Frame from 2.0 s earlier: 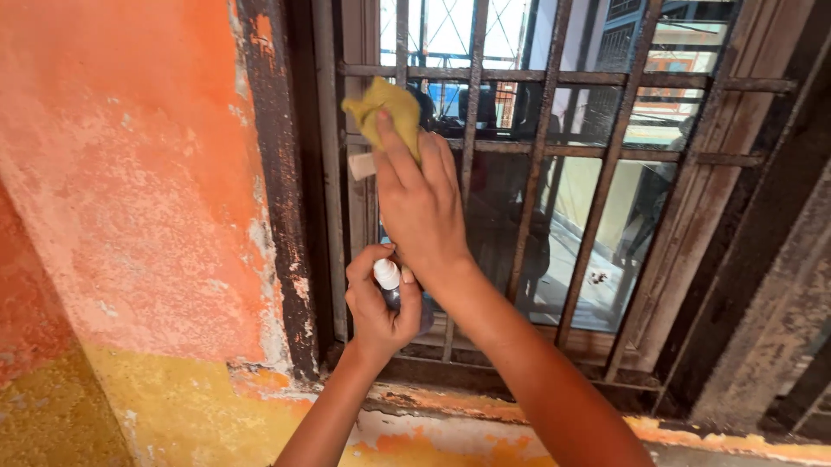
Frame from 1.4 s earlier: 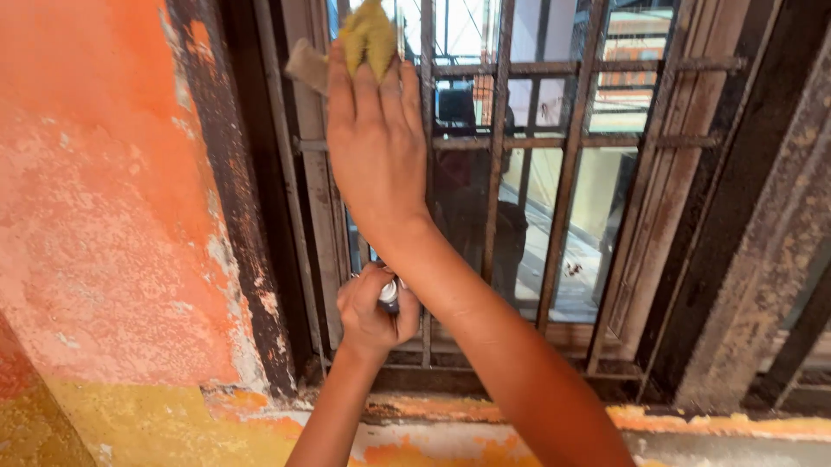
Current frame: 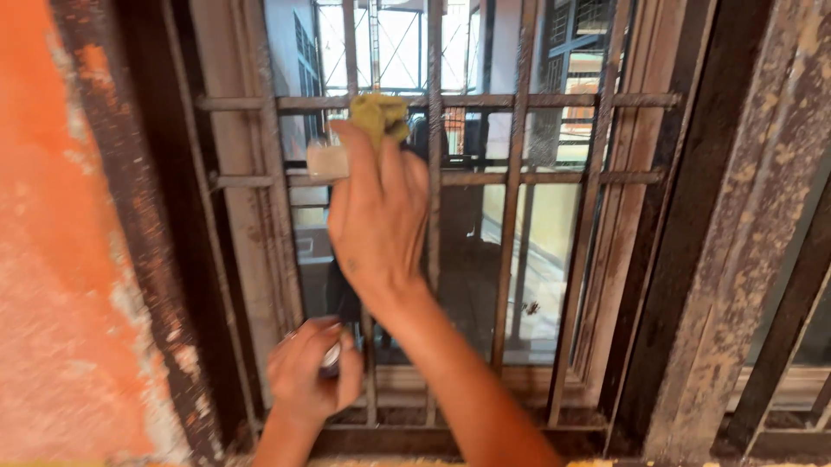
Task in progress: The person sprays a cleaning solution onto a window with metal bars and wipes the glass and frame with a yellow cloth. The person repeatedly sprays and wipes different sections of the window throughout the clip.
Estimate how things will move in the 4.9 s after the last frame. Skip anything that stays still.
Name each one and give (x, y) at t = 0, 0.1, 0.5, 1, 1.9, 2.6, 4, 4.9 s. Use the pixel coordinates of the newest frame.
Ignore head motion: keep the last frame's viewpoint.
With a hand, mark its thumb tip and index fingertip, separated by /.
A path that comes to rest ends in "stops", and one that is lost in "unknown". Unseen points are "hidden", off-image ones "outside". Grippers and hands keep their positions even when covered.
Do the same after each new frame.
yellow cloth: (378, 121) (377, 123) (374, 126) (328, 79) (404, 105) (429, 68) (530, 136) (513, 158)
small purple spray bottle with white nozzle: (330, 361) (331, 355) (327, 362) (338, 373) (371, 317) (382, 312) (451, 245) (459, 266)
left hand: (345, 332)/(335, 327) (346, 332)/(333, 331) (344, 335)/(324, 329) (352, 347)/(336, 337) (366, 274)/(324, 245) (406, 281)/(387, 262) (479, 219)/(464, 181) (480, 235)/(467, 211)
right hand: (345, 164)/(348, 122) (345, 158)/(373, 111) (341, 163)/(371, 115) (332, 173)/(310, 107) (407, 165)/(396, 115) (406, 129)/(406, 109) (506, 170)/(504, 118) (505, 217)/(487, 185)

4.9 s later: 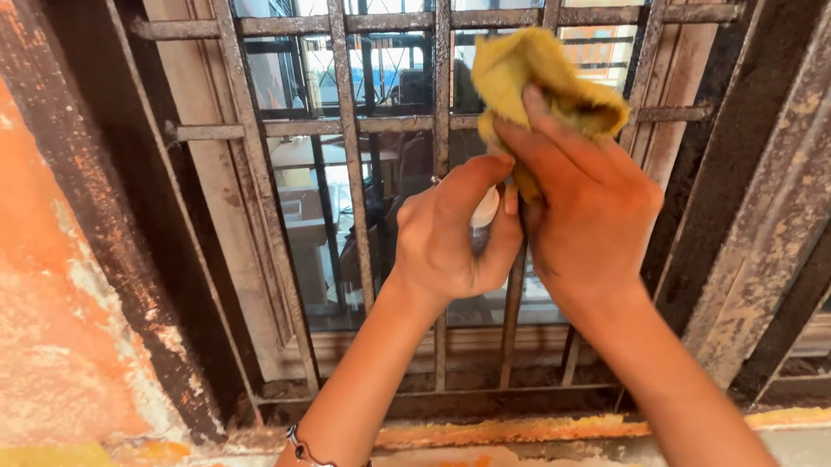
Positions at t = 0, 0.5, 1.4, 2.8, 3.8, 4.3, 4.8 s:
yellow cloth: (545, 88) (664, 72) (775, 31) (320, 75) (419, 123) (462, 110) (387, 62)
small purple spray bottle with white nozzle: (480, 227) (494, 226) (519, 211) (221, 260) (201, 301) (218, 286) (169, 216)
left hand: (505, 189)/(493, 157) (514, 188)/(516, 152) (557, 146)/(561, 76) (225, 177)/(173, 119) (198, 218)/(135, 172) (204, 197)/(135, 159) (163, 135)/(91, 70)
right hand: (532, 166)/(513, 124) (633, 157)/(626, 69) (682, 139)/(710, 67) (306, 163)/(283, 128) (394, 173)/(378, 158) (429, 148)/(417, 138) (357, 120)/(345, 82)

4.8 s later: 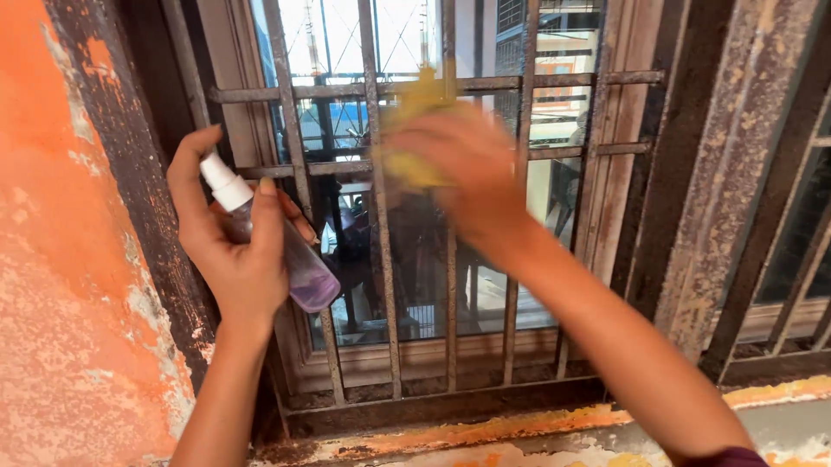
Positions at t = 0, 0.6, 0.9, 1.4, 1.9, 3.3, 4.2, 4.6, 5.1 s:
yellow cloth: (421, 127) (586, 117) (575, 105) (344, 118) (594, 201) (593, 190) (588, 203) (573, 331) (706, 221)
small purple spray bottle with white nozzle: (270, 237) (280, 235) (286, 243) (288, 250) (454, 227) (521, 225) (511, 224) (510, 228) (531, 244)
left hand: (270, 181)/(227, 139) (300, 209)/(292, 160) (300, 207)/(292, 168) (301, 217)/(291, 181) (472, 202)/(482, 161) (534, 208)/(548, 173) (530, 202)/(537, 169) (533, 203)/(538, 168) (534, 226)/(556, 192)
right hand: (398, 165)/(394, 141) (551, 167)/(541, 141) (550, 139)/(542, 120) (338, 169)/(326, 153) (599, 229)/(577, 208) (588, 200)/(593, 190) (583, 181)/(586, 184) (568, 312)/(574, 314) (703, 238)/(698, 215)

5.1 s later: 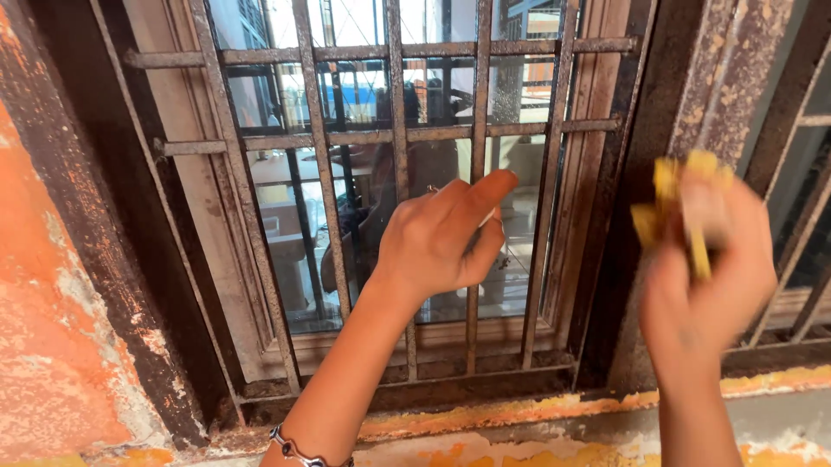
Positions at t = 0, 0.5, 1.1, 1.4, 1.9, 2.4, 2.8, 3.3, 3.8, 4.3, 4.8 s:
yellow cloth: (678, 208) (577, 340) (598, 206) (574, 348) (755, 123) (673, 309) (770, 77) (679, 359) (718, 291) (768, 203) (786, 209)
small purple spray bottle with white nozzle: (480, 231) hidden hidden hidden (514, 278) (620, 277) (718, 276) (788, 287) (792, 325) (829, 229) outside
left hand: (487, 210)/(507, 172) (485, 211)/(512, 179) (483, 213)/(508, 185) (483, 207)/(504, 174) (537, 266)/(555, 235) (711, 372)/(757, 352) (740, 273)/(767, 224) (791, 240)/(820, 212) (806, 318)/(828, 292) outside outside
right hand: (674, 227)/(669, 200) (573, 347)/(602, 318) (599, 211)/(599, 188) (573, 340)/(575, 331) (735, 181)/(749, 132) (662, 349)/(662, 292) (728, 152)/(750, 93) (653, 372)/(656, 344) (639, 380)/(649, 359) (705, 263)/(737, 230) (707, 240)/(742, 219)

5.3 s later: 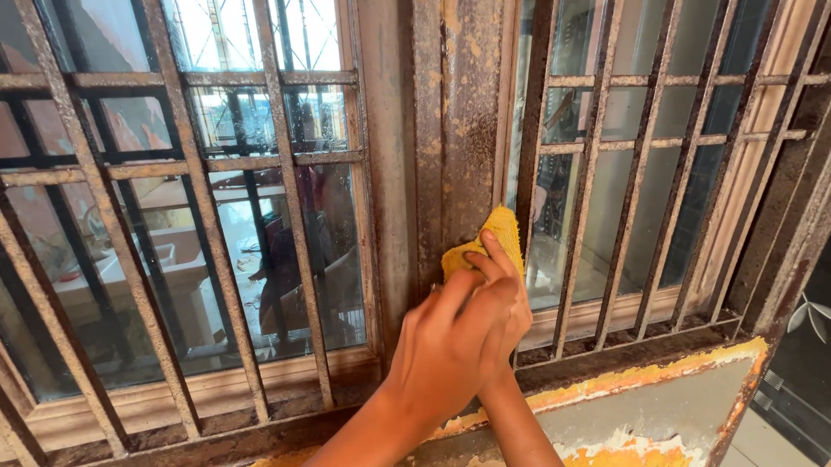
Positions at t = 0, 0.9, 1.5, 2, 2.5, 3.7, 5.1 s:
yellow cloth: (488, 249) (505, 272) (477, 286) (469, 97) (451, 136) (440, 322) (557, 67)
small purple spray bottle with white nozzle: hidden hidden (425, 341) (341, 285) (345, 287) (357, 301) (501, 191)
left hand: (505, 312)/(507, 284) (469, 352)/(478, 325) (462, 322)/(452, 301) (387, 263)/(353, 225) (385, 269)/(359, 230) (391, 285)/(382, 245) (538, 165)/(511, 125)
right hand: (481, 281)/(477, 253) (489, 288)/(505, 264) (456, 327)/(470, 285) (471, 156)/(477, 93) (464, 175)/(471, 126) (421, 387)/(405, 342) (552, 127)/(553, 89)

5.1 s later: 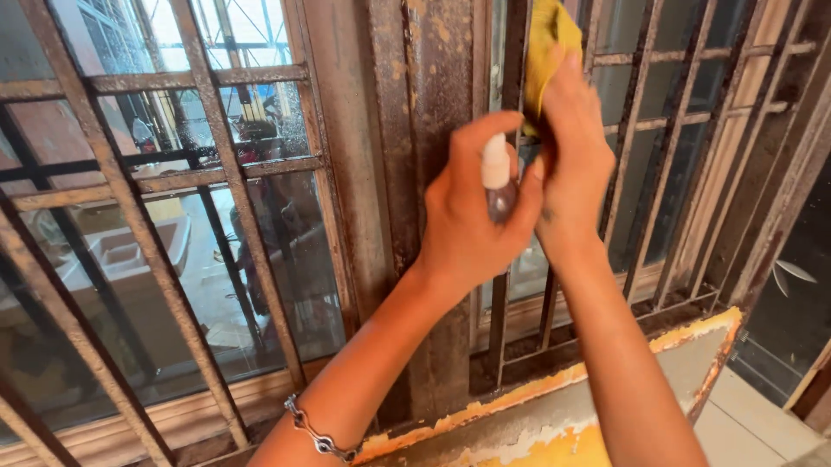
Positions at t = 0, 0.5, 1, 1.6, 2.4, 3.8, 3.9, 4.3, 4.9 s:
yellow cloth: (551, 54) (518, 108) (526, 120) (535, 136) hidden (476, 362) (481, 394) (528, 327) (706, 60)
small purple spray bottle with white nozzle: (499, 195) (497, 192) (470, 187) (466, 199) (472, 226) (492, 223) (501, 225) (507, 223) (509, 220)
left hand: (537, 165)/(510, 123) (539, 159)/(505, 109) (521, 156)/(475, 116) (514, 168)/(474, 121) (521, 186)/(490, 124) (539, 206)/(528, 159) (544, 210)/(535, 159) (549, 210)/(534, 155) (551, 198)/(532, 148)
right hand: (545, 119)/(546, 78) (539, 139)/(531, 128) unknown

